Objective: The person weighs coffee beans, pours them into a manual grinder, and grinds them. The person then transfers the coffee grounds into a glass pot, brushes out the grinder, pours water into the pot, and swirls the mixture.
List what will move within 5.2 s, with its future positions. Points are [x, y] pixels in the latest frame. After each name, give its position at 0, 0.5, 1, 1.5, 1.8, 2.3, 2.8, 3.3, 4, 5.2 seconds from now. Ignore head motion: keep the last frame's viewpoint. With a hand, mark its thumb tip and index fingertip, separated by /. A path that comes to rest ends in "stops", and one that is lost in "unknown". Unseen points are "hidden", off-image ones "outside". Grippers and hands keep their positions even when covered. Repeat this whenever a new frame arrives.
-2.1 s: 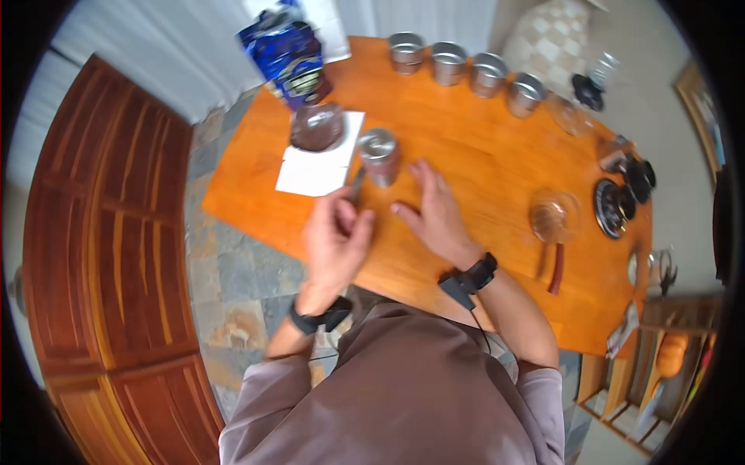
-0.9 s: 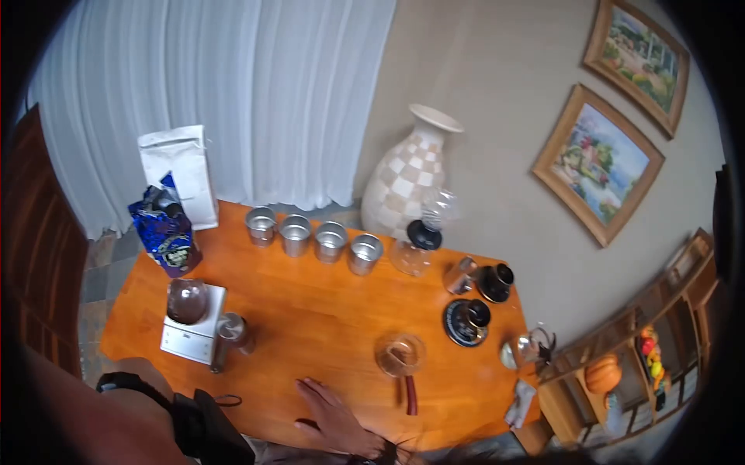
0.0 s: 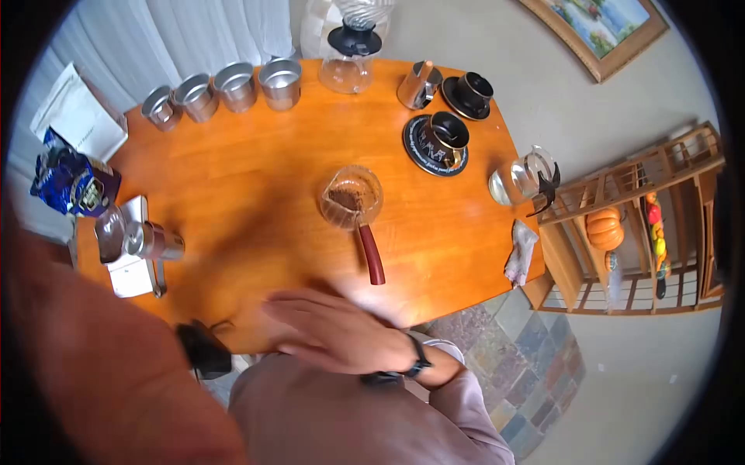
glass water kettle with black handle: [521, 181] [521, 181] [514, 189] [457, 215] [430, 208] [411, 198] [413, 198] [414, 197] [413, 197] [510, 205]
left hand: [260, 374]/[164, 310] [351, 266]/[364, 267] [366, 260]/[379, 268] [368, 258]/[378, 275] [369, 259]/[377, 274] [371, 260]/[378, 274] [371, 260]/[379, 274] [372, 260]/[379, 273] [373, 261]/[380, 274] [361, 253]/[364, 269]
right hand: [294, 346]/[276, 304] [577, 196]/[569, 192] [554, 192]/[533, 196] [512, 199]/[487, 215] [476, 177]/[457, 200] [435, 160]/[438, 184] [426, 156]/[443, 184] [421, 153]/[444, 181] [421, 152]/[444, 180] [551, 201]/[530, 213]

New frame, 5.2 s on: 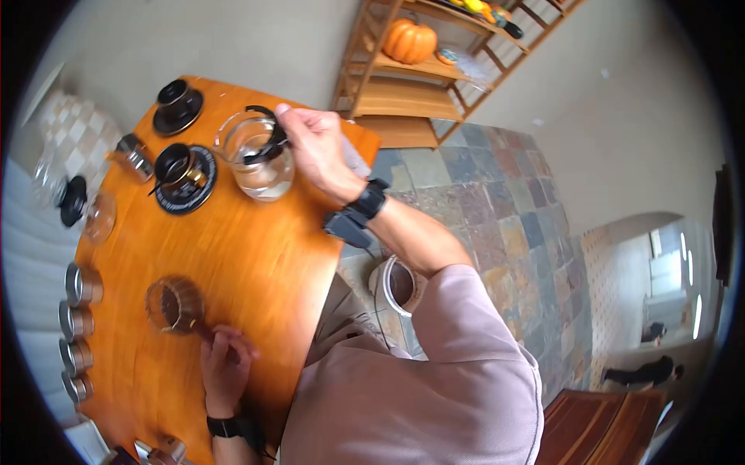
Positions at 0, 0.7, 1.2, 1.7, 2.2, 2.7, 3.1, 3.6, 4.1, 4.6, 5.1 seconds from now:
glass pot with red wooden handle: [176, 306] [207, 293] [188, 303] [166, 337] [151, 362] [153, 349] [162, 361] [154, 350] [158, 359] [159, 356] [152, 354]
glass water kettle with black handle: [257, 155] [262, 135] stops
left hand: [215, 331]/[233, 334] [238, 338]/[253, 336] [301, 373]/[307, 368] [261, 422]/[260, 418] [243, 392]/[239, 394] [225, 399]/[226, 394] [222, 399]/[223, 393] [226, 399]/[226, 393] stops
right hand: [279, 106]/[276, 139] [318, 144]/[332, 127] [209, 344]/[215, 335] [206, 353]/[208, 352] [173, 350]/[184, 354] [181, 342]/[186, 347] stops

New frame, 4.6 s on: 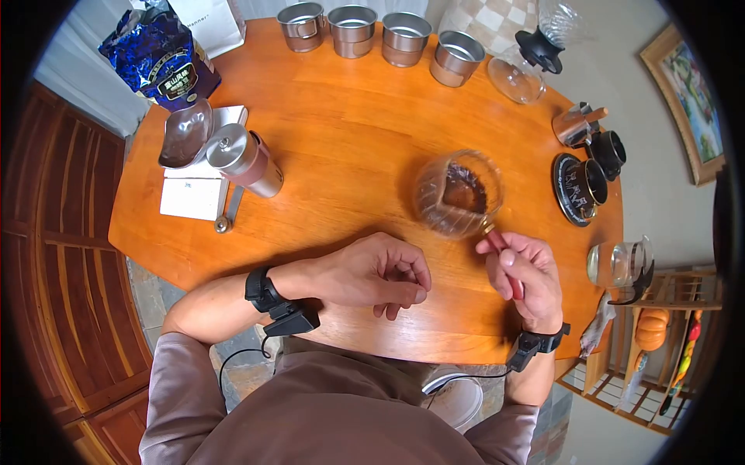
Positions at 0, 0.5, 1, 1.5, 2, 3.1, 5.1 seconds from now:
glass pot with red wooden handle: [459, 194] [460, 183] [459, 201] [465, 191] [452, 213] [463, 192] [487, 180]
left hand: [422, 297]/[423, 295] [423, 298]/[425, 295] [387, 350]/[387, 346] [268, 416]/[271, 403] [341, 384]/[326, 379] [385, 224]/[387, 228] [407, 188]/[422, 209]
right hand: [503, 248]/[479, 244] [501, 246]/[478, 238] [508, 250]/[484, 247] [505, 258]/[486, 251] [503, 266]/[484, 258] [499, 255]/[483, 246] [523, 237]/[515, 227]

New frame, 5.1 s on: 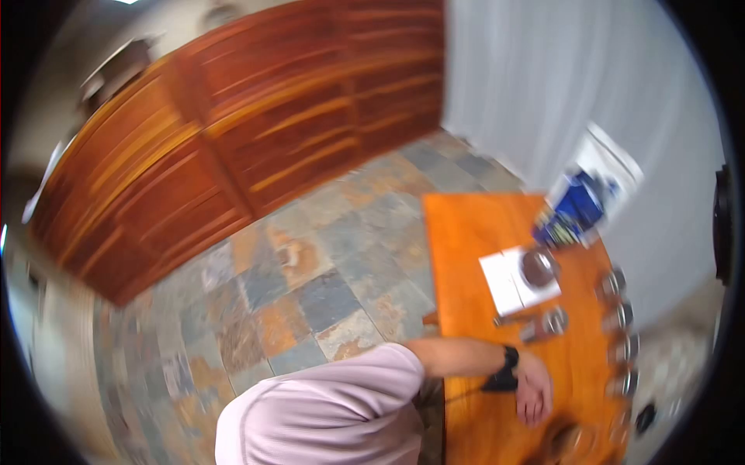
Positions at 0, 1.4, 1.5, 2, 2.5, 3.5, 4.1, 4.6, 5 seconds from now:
glass pot with red wooden handle: [569, 441] [561, 440] [556, 446] [549, 442] [549, 428] [550, 427] [550, 427] [543, 435] [543, 434]
left hand: [549, 409]/[539, 422] [542, 416]/[536, 423] [541, 415]/[536, 421] [543, 417]/[535, 421] [539, 417]/[526, 419] [537, 418]/[521, 421] [541, 419]/[523, 423] [537, 421]/[520, 425] [534, 424]/[517, 426]
right hand: outside/[554, 464] outside/[537, 460] outside outside/[523, 459] [521, 444]/[512, 440] outside [523, 457]/[518, 458] [517, 456]/[514, 450] [515, 459]/[513, 452]

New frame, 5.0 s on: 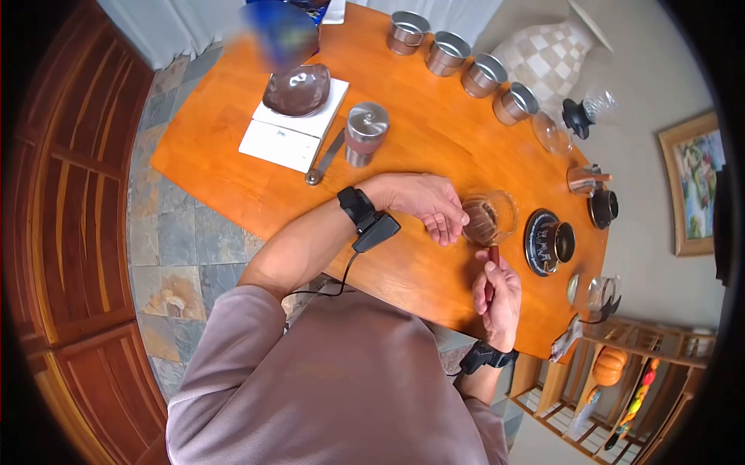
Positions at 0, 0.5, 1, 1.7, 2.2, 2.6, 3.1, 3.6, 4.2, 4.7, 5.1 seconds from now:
glass pot with red wooden handle: [488, 217] [492, 227] [513, 215] [493, 216] [490, 215] [494, 218] [498, 216] [508, 229] [511, 225] [501, 230] [498, 228]
right hand: [489, 265]/[479, 259] [487, 271]/[478, 265] [504, 262]/[497, 254] [482, 261]/[475, 255] [476, 264]/[473, 255] [477, 263]/[474, 254] [489, 267]/[483, 256] [494, 274]/[489, 265] [499, 269]/[492, 260] [495, 273]/[487, 267] [495, 275]/[483, 268]

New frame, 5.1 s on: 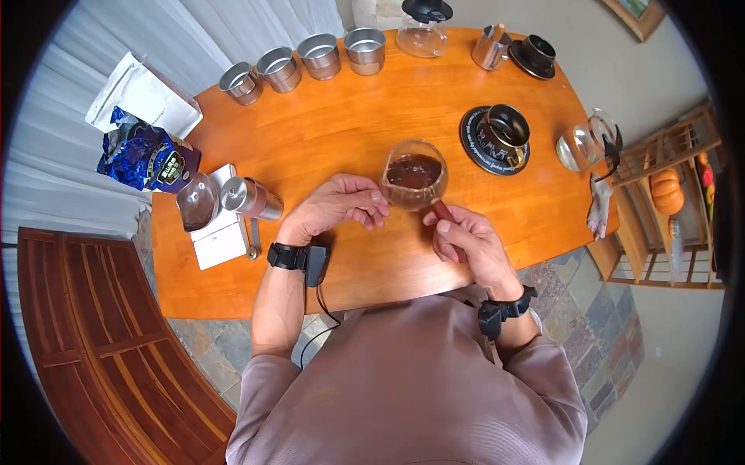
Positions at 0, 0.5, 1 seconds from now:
glass pot with red wooden handle: [413, 176] [429, 164] [421, 173]
right hand: [439, 222]/[427, 222] [452, 208]/[438, 211] [456, 208]/[439, 215]

